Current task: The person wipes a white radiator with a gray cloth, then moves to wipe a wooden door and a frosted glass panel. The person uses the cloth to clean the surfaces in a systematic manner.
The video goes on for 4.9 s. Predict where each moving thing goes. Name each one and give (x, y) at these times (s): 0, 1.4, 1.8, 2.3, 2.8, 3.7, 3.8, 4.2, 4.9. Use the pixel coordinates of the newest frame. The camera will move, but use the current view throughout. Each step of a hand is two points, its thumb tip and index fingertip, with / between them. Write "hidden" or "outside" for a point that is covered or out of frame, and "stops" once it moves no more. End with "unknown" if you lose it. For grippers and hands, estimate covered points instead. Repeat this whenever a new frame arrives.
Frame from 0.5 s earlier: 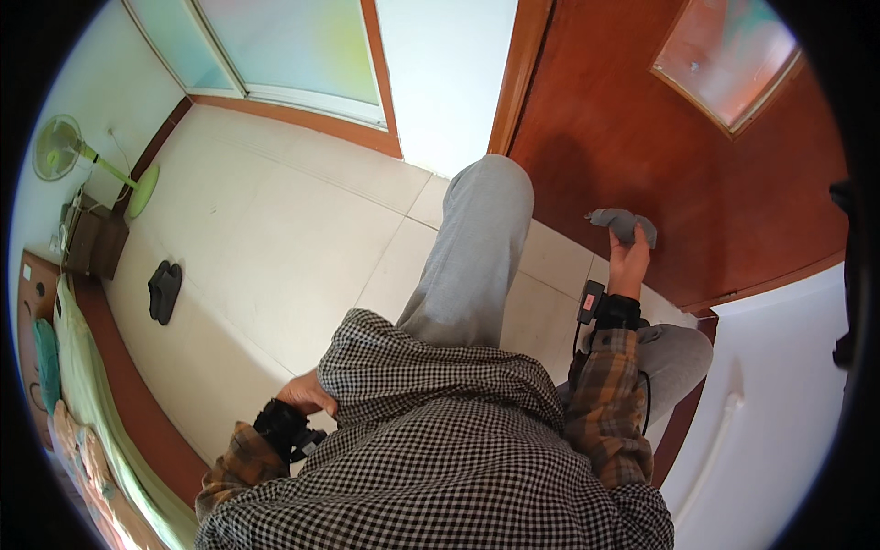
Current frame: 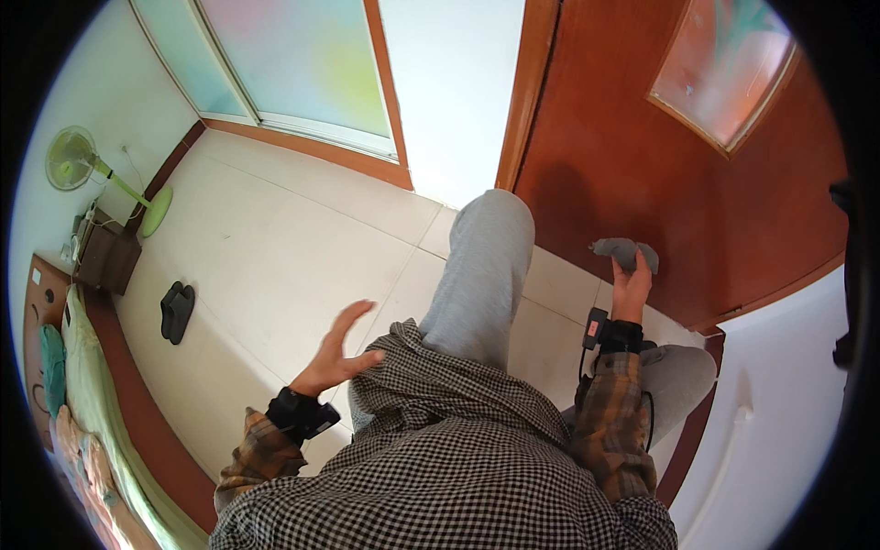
gray cloth: (626, 252) (586, 231) (600, 59) (565, 68) (521, 185) (368, 4) outside outside hidden
left hand: (385, 361)/(372, 305) (480, 249)/(483, 227) (455, 219)/(465, 203) (401, 200)/(424, 193) (363, 176)/(387, 167) (373, 104)/(381, 94) (354, 127)/(361, 117) (311, 144)/(324, 132) (311, 163)/(320, 162)
right hand: (641, 252)/(641, 244) (594, 227)/(604, 235) (573, 69)/(597, 59) (547, 80)/(561, 67) (516, 183)/(538, 184) (358, 16)/outside (334, 8)/outside unknown

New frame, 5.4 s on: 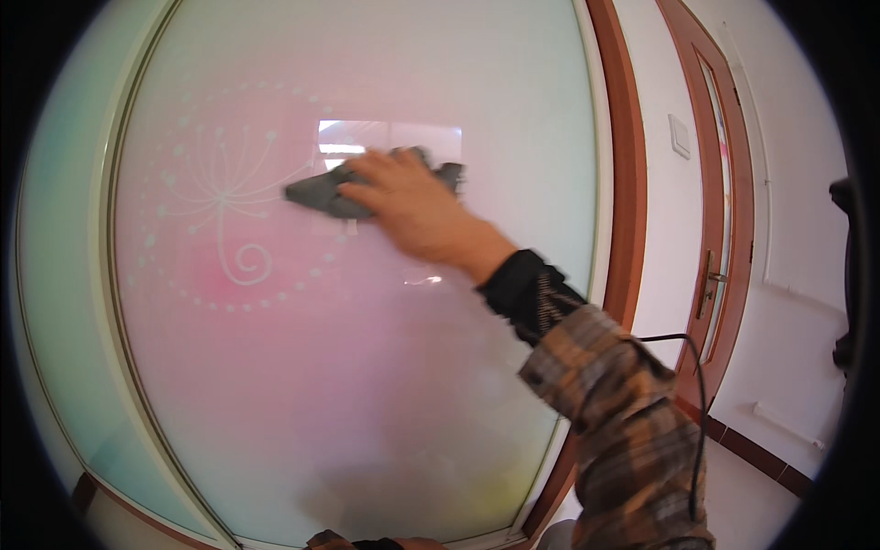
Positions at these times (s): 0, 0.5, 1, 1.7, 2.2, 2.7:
gray cloth: (360, 188) (377, 337) (458, 322) (483, 356) (489, 339) (377, 296)
left hand: outside outside outside outside (446, 516)/(444, 495) (434, 507)/(429, 480)
right hand: (386, 201)/(357, 183) (379, 357)/(347, 345) (460, 334)/(439, 310) (495, 366)/(462, 360) (501, 355)/(475, 338) (389, 312)/(353, 308)

